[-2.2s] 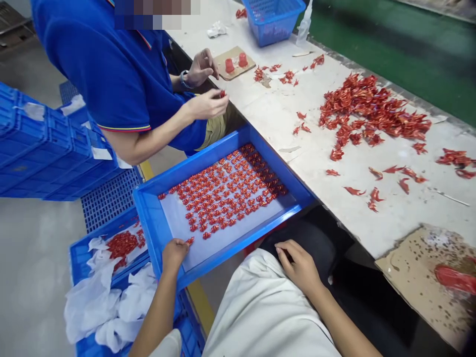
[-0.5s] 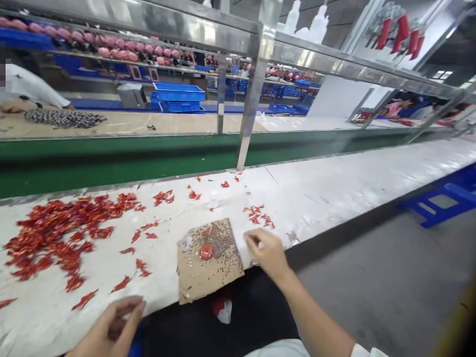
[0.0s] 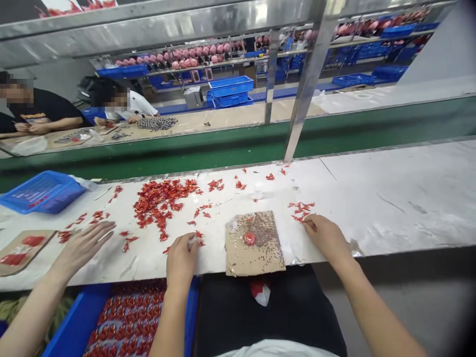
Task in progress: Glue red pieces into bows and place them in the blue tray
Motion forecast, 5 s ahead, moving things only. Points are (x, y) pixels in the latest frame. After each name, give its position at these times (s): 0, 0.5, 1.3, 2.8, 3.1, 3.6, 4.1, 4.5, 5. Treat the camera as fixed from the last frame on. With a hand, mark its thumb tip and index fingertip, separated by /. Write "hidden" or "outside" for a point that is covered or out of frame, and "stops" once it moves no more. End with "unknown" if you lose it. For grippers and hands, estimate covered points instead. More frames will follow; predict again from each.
bunch of red pieces: (158, 200) (158, 200) (161, 194) (178, 225) stops
red bow body: hidden hidden hidden hidden (164, 257) (167, 260) (174, 263) (183, 249) (226, 263)
small red bow piece: hidden hidden hidden (294, 236) (254, 239) (252, 239) (255, 252) (256, 254) (240, 275)
left hand: (199, 240)/(196, 235) (205, 232)/(207, 230) (176, 202)/(165, 191) (162, 261)/(160, 253) (167, 255)/(161, 251) (175, 257)/(173, 254) (176, 264)/(172, 260) (186, 251)/(180, 246) (222, 265)/(223, 254)
right hand: (307, 225)/(305, 225) (304, 228)/(301, 230) (308, 233)/(303, 232) (295, 235)/(294, 234) (256, 235)/(252, 236) (255, 238)/(250, 237) (257, 247)/(255, 247) (257, 250)/(256, 249) (242, 270)/(238, 271)

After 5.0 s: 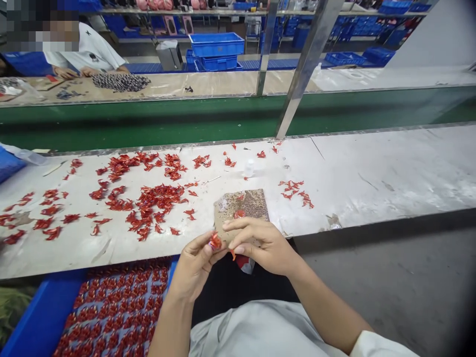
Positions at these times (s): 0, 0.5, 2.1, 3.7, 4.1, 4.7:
red bow body: (216, 242) (228, 255) outside hidden hidden hidden
small red bow piece: (233, 254) (234, 263) outside hidden hidden hidden
left hand: (211, 245)/(211, 234) (230, 260)/(233, 250) outside unknown
right hand: (235, 249)/(231, 251) (234, 256)/(229, 260) (185, 322)/(181, 324) (183, 329)/(177, 332) unknown

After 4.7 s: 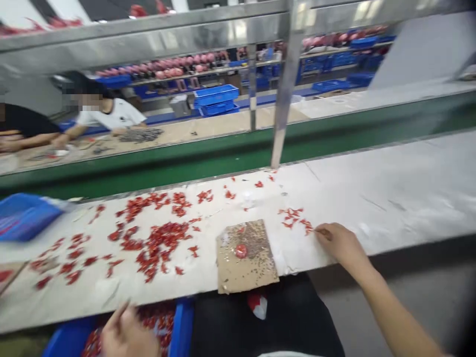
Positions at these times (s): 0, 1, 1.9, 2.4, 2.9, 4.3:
red bow body: hidden (161, 254) (188, 282) (208, 268) (228, 279) outside
small red bow piece: (314, 230) (314, 235) (238, 250) (238, 259) (232, 276) outside
left hand: (136, 295)/(134, 289) (173, 247)/(170, 245) (180, 280)/(183, 275) (205, 273)/(205, 262) (229, 279)/(234, 268) outside
right hand: (317, 233)/(314, 233) (314, 238)/(314, 235) (241, 247)/(239, 251) (241, 262)/(239, 264) (233, 280)/(232, 280) outside

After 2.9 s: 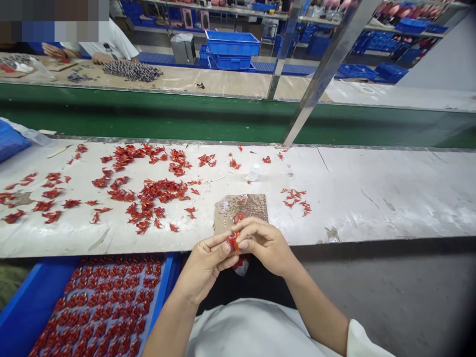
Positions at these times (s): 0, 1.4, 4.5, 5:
red bow body: (232, 243) outside hidden hidden
small red bow piece: (237, 241) outside hidden hidden
left hand: (234, 243)/(236, 234) outside unknown
right hand: (239, 245)/(238, 245) (179, 320)/(173, 306) (172, 333)/(168, 340) (298, 203)/(294, 202)

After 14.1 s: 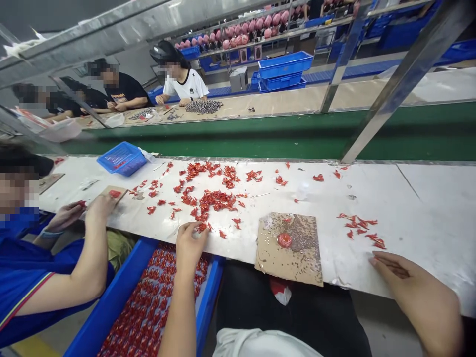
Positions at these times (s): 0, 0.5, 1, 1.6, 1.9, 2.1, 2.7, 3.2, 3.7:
red bow body: (202, 228) (206, 233) (203, 241) (202, 243) (202, 244) (201, 245) (224, 239) (267, 257) (263, 257)
small red bow piece: hidden (317, 251) (290, 240) (289, 243) (291, 242) (292, 242) (303, 261) (305, 250) (290, 234)
left hand: (206, 227)/(203, 221) (208, 233)/(208, 226) (209, 238)/(208, 234) (207, 241)/(202, 233) (207, 240)/(203, 234) (207, 240)/(202, 234) (221, 242)/(219, 234) (262, 250)/(265, 244) (258, 255)/(260, 248)
right hand: (375, 259)/(377, 258) (317, 249)/(315, 246) (292, 235)/(289, 238) (293, 241)/(290, 243) (295, 242)/(291, 243) (296, 237)/(292, 239) (308, 251)/(305, 254) (308, 246)/(306, 246) (295, 231)/(291, 232)

